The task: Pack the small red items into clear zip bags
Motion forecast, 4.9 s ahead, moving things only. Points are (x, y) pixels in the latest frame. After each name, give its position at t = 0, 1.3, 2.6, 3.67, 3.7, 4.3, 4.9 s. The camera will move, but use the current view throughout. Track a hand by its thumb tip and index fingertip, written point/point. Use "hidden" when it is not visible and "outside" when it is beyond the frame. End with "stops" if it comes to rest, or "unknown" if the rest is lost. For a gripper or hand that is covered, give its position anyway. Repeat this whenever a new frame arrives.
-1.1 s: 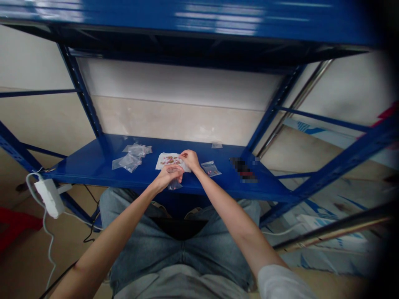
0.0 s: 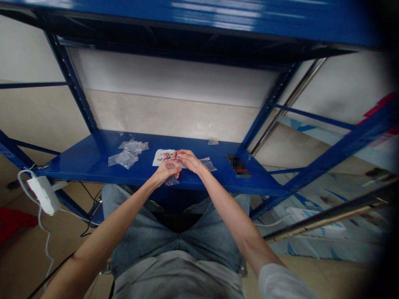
left hand: (183, 168)/(180, 170) (181, 168)/(179, 169) (180, 166)/(179, 168) (182, 168)/(180, 171) (183, 169)/(181, 172) (185, 176)/(183, 178) (185, 172)/(183, 175)

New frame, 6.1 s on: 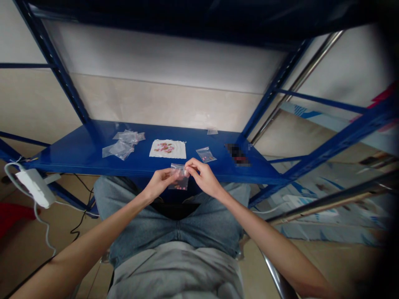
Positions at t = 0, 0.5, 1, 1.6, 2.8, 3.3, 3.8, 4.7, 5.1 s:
clear zip bag: (179, 176) (174, 179) (176, 180) (178, 181) (179, 183) (177, 186) (176, 184) (212, 152) (207, 155)
left hand: (180, 174)/(182, 173) (174, 168)/(174, 170) (173, 168)/(173, 172) (176, 170)/(176, 172) (175, 169)/(175, 173) (180, 174)/(179, 178) (176, 172)/(175, 177) (170, 165)/(171, 168) (180, 174)/(177, 180)
right hand: (186, 166)/(185, 169) (183, 174)/(181, 168) (182, 172)/(183, 177) (183, 172)/(183, 175) (185, 171)/(187, 176) (182, 175)/(183, 180) (182, 174)/(182, 177) (214, 141)/(212, 147) (207, 140)/(207, 134)

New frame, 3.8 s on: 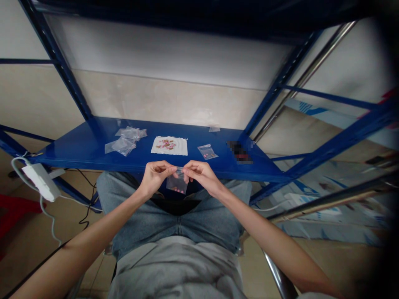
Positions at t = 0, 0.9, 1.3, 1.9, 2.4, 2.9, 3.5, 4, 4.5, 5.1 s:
clear zip bag: (177, 180) (214, 149) (208, 152) stops
clear zip bag: (124, 146) (124, 146) (124, 146) (123, 145) (150, 145) (175, 168) (173, 177) hidden hidden hidden
left hand: (178, 168)/(177, 173) (171, 161)/(173, 164) (181, 170)/(178, 177) (181, 196)/(173, 200) (174, 164)/(177, 173) (180, 174)/(187, 173) (181, 181)/(185, 176) (174, 182)/(178, 179) (171, 188)/(183, 182) (173, 187)/(181, 184)
right hand: (184, 170)/(183, 173) (216, 138)/(214, 144) (209, 137)/(208, 131) (132, 144)/(129, 146) (164, 143)/(163, 137) (180, 166)/(176, 168) (182, 175)/(173, 175) (178, 182)/(168, 184) (173, 194)/(165, 189) (174, 193)/(173, 193)

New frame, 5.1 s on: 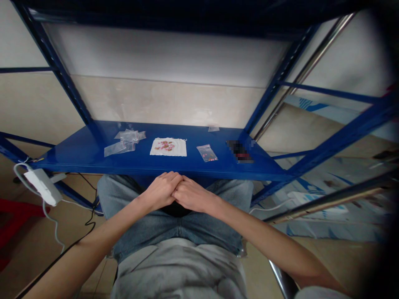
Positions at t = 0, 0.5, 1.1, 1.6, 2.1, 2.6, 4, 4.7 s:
left hand: (173, 189)/(180, 185) (172, 167)/(168, 170) (171, 164)/(166, 167) (176, 165)/(171, 166) (174, 166)/(170, 168) (174, 169)/(170, 176) (174, 168)/(169, 170) (174, 168)/(169, 174)
right hand: (173, 195)/(172, 194) (179, 153)/(171, 151) (174, 143)/(174, 144) (173, 146)/(173, 148) (173, 141)/(172, 142) (161, 161)/(160, 163) (174, 145)/(173, 146) (160, 166)/(161, 167)

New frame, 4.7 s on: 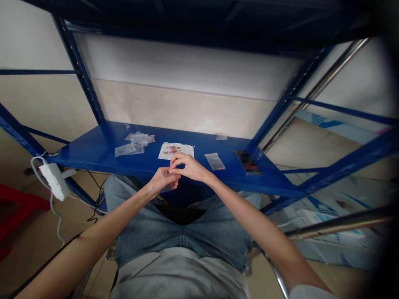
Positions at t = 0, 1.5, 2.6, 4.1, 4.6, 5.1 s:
left hand: (183, 174)/(177, 179) (183, 174)/(178, 177) (183, 174)/(178, 181) (182, 173)/(177, 175) (179, 169)/(175, 173) (177, 167)/(173, 171)
right hand: (170, 171)/(170, 172) (182, 150)/(180, 150) (168, 163)/(169, 164) (184, 141)/(181, 144) (179, 149)/(179, 150) (178, 151)/(177, 152)

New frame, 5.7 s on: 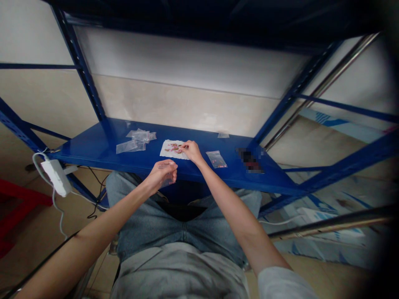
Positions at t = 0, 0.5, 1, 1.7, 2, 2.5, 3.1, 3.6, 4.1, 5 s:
clear zip bag: (166, 176) (166, 176) (166, 176) (166, 176) (166, 176) (168, 178) (171, 181) (171, 182) (190, 179) (191, 181)
left hand: (179, 165)/(175, 168) (180, 165)/(176, 168) (180, 166)/(176, 169) (179, 166)/(175, 168) (180, 166)/(175, 168) (184, 169)/(179, 171) (187, 175)/(181, 181) (186, 173)/(185, 177) (198, 184)/(203, 184) (188, 171)/(187, 174)
right hand: (180, 148)/(179, 149) (179, 148)/(179, 149) (176, 152)/(177, 151) (176, 153)/(178, 152) (177, 150)/(179, 149) (178, 147)/(180, 148) (173, 174)/(175, 177) (175, 168)/(176, 173) (201, 168)/(199, 167) (202, 176)/(202, 182)

